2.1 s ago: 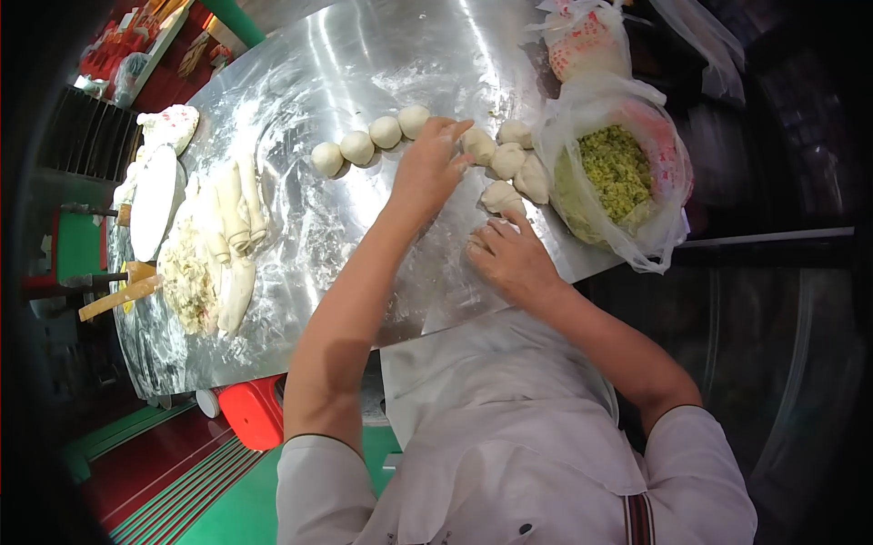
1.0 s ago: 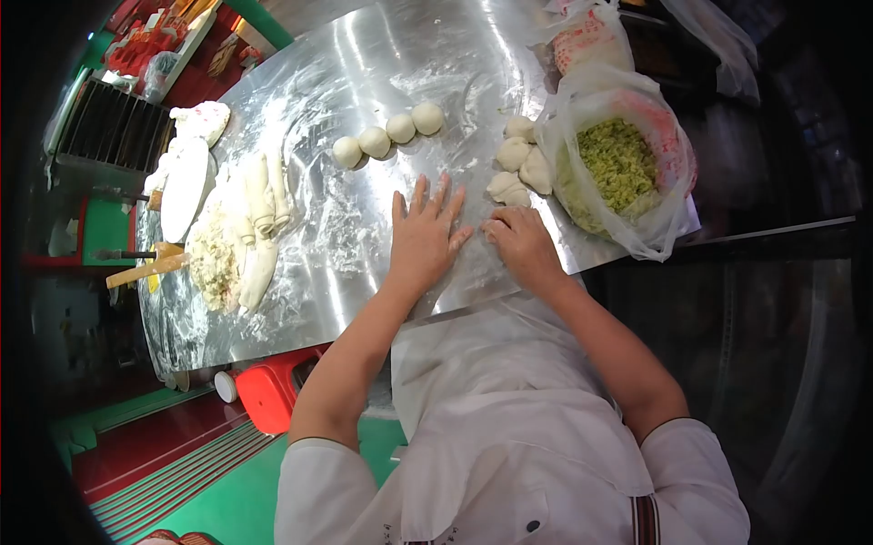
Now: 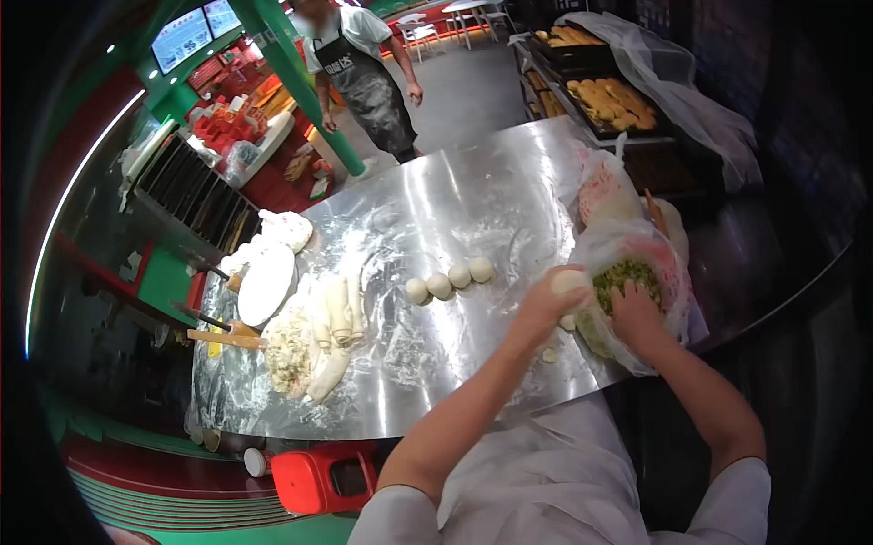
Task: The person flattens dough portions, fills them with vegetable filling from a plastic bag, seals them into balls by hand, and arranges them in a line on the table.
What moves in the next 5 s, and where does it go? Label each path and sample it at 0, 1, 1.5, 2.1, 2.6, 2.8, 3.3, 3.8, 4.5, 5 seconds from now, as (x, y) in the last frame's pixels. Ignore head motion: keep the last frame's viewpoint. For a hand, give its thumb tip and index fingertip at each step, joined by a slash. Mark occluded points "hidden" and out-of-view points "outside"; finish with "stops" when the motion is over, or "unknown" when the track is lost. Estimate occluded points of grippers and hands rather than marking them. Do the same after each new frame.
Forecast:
white dough portion: (570, 285) (616, 278) (608, 283) (626, 279) (634, 285) (634, 288) (585, 302) (526, 316) (466, 347) (471, 352)
left hand: (584, 288)/(583, 271) (636, 284)/(624, 274) (619, 278)/(620, 267) (623, 273)/(630, 272) (629, 281)/(637, 279) (632, 290)/(641, 282) (626, 279)/(640, 291) (491, 294)/(513, 287) (445, 320)/(472, 332) (453, 320)/(478, 323)
right hand: (609, 319)/(617, 295) (629, 292)/(625, 265) (640, 292)/(634, 277) (619, 299)/(631, 258) (634, 281)/(629, 270) (639, 278)/(633, 279) (623, 296)/(627, 276) (519, 310)/(518, 315) (474, 348)/(466, 348) (472, 359)/(471, 362)

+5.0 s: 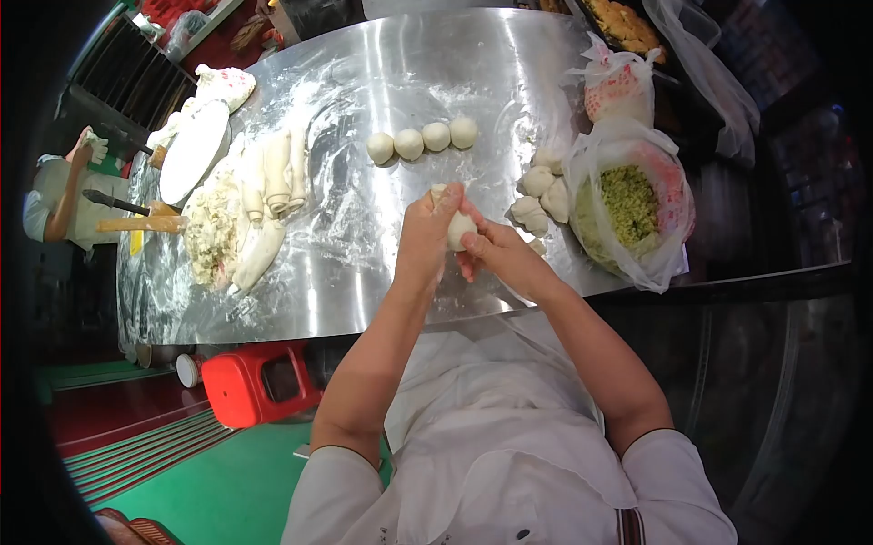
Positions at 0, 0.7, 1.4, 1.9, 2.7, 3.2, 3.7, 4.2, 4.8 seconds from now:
white dough portion: (457, 228) (390, 227) (356, 153) stops
white dough portion: (529, 214) (529, 214) (529, 214) (475, 225) (456, 251) (514, 205) (621, 193) (616, 189) (617, 183)
left hand: (443, 180)/(468, 191) (385, 183)/(407, 201) (376, 113)/(365, 116) (485, 228)/(482, 217) (476, 238)/(475, 197) (534, 211)/(525, 193) (641, 179)/(637, 183) (635, 181)/(630, 183) (635, 189)/(632, 179)
right hand: (460, 236)/(452, 241) (511, 218)/(509, 210) (529, 246)/(530, 235) (543, 241)/(546, 230) (581, 216)/(584, 202) (610, 235)/(607, 212) (651, 213)/(655, 197) (656, 198)/(654, 184) (628, 200)/(623, 187)

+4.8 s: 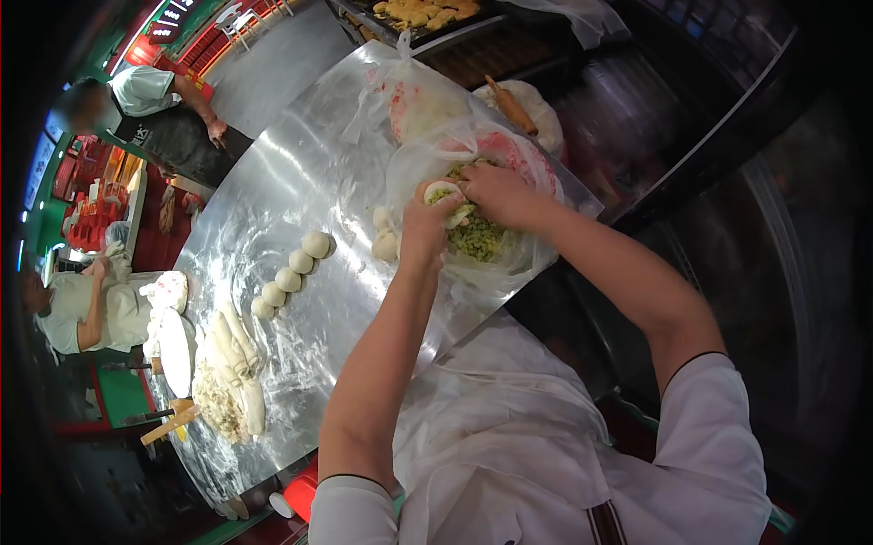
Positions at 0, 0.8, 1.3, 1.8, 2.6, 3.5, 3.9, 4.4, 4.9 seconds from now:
white dough portion: (445, 199) (440, 208) (446, 204) (445, 200) (381, 269) (316, 328) (343, 359) (334, 345) (315, 252)
left hand: (458, 195)/(454, 184) (449, 200)/(446, 184) (419, 183)/(450, 175) (430, 190)/(452, 187) (361, 255)/(395, 246) (300, 330)/(319, 302) (303, 321)/(349, 329) (304, 325)/(333, 321) (300, 340)/(320, 324)
right hand: (476, 199)/(463, 190) (483, 201)/(477, 185) (458, 242)/(453, 182) (443, 229)/(439, 172) (376, 278)/(377, 265) (290, 309)/(291, 289) (322, 346)/(331, 341) (358, 322)/(349, 312) (308, 258)/(315, 245)

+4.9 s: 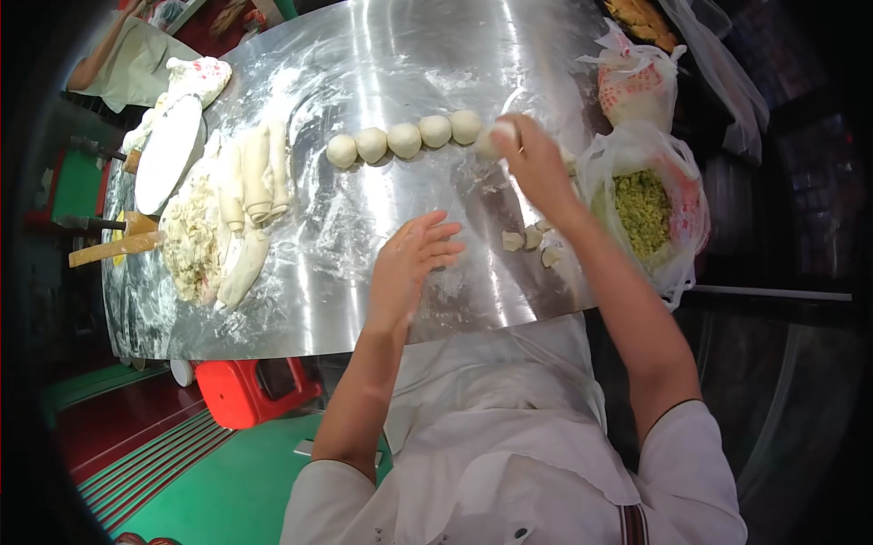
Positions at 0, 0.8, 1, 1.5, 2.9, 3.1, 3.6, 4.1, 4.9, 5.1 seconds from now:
white dough portion: (550, 182) (549, 182) (534, 197) hidden (650, 203) (643, 193) (633, 214) (623, 202) (646, 207) (647, 209)
left hand: (411, 223)/(438, 216) (544, 197)/(544, 168) (543, 209)/(535, 185) (475, 279)/(477, 243) (680, 212)/(671, 199) (668, 189)/(664, 189) (658, 198)/(650, 200) (648, 206)/(645, 193) (667, 197)/(660, 195) (674, 211)/(662, 211)
right hand: (494, 140)/(497, 131) (541, 264)/(540, 253) (550, 267)/(551, 256) (547, 272)/(552, 262) (607, 222)/(618, 200) (624, 208)/(625, 193) (655, 229)/(660, 204) (664, 224)/(668, 211) (650, 232)/(665, 188) (658, 231)/(660, 199)

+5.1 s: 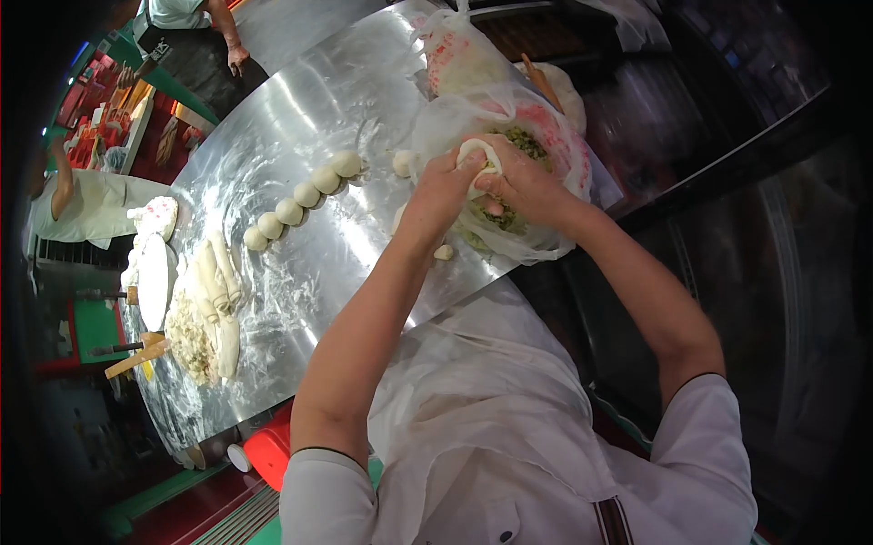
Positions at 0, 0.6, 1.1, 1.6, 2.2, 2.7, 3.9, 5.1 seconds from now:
white dough portion: (477, 163) (372, 231) (338, 259) (318, 263) (318, 275) (326, 315) hidden (256, 215)
white dough portion: (402, 217) (402, 217) (402, 217) (402, 217) (402, 217) (402, 217) (402, 217) (360, 309)
left hand: (482, 152)/(494, 156) (354, 215)/(383, 213) (291, 260)/(339, 272) (290, 259)/(314, 239) (274, 258)/(310, 264) (285, 267)/(335, 279) (262, 184)/(256, 186) (365, 294)/(353, 260)
right hand: (477, 181)/(473, 148) (366, 238)/(360, 222) (324, 273)/(330, 256) (290, 212)/(298, 210) (313, 279)/(308, 277) (303, 300)/(315, 297) (417, 260)/(410, 248) (457, 215)/(452, 195)

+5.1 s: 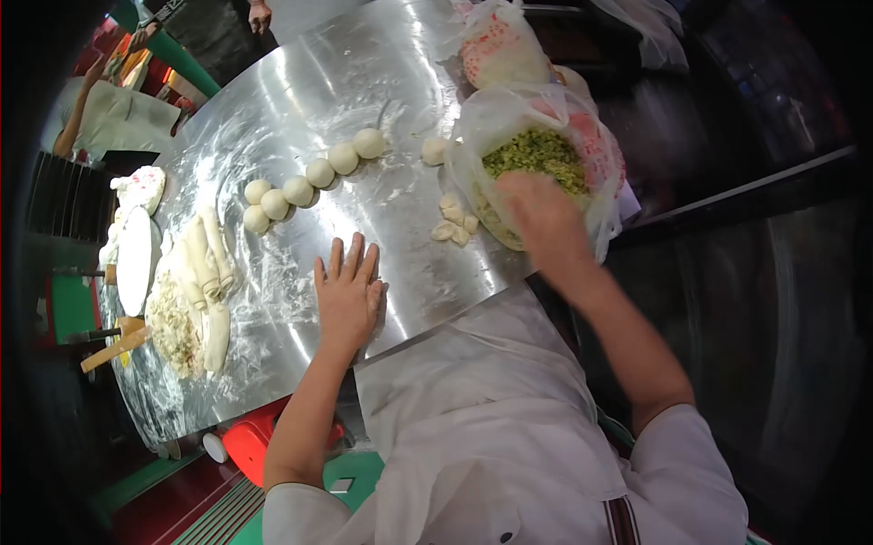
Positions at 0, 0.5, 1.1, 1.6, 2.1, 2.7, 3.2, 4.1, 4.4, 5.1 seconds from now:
white dough portion: (374, 302) (345, 310) (532, 156) (531, 173) (532, 170) (539, 173) (541, 174) (523, 174) (504, 179) (379, 251)
left hand: (382, 286)/(372, 249) (344, 307)/(326, 300) (544, 143)/(546, 141) (533, 152)/(539, 156) (549, 166)/(543, 157) (548, 161)/(547, 154) (547, 154)/(552, 157) (514, 151)/(531, 148) (484, 161)/(507, 157) (367, 246)/(390, 233)
right hand: (505, 212)/(501, 190) (517, 176)/(510, 145) (494, 186)/(483, 164) (562, 186)/(550, 149) (554, 180)/(546, 156) (558, 177)/(555, 162) (560, 177)/(559, 168) (556, 177)/(554, 163) (511, 211)/(513, 146) (368, 253)/(358, 234)

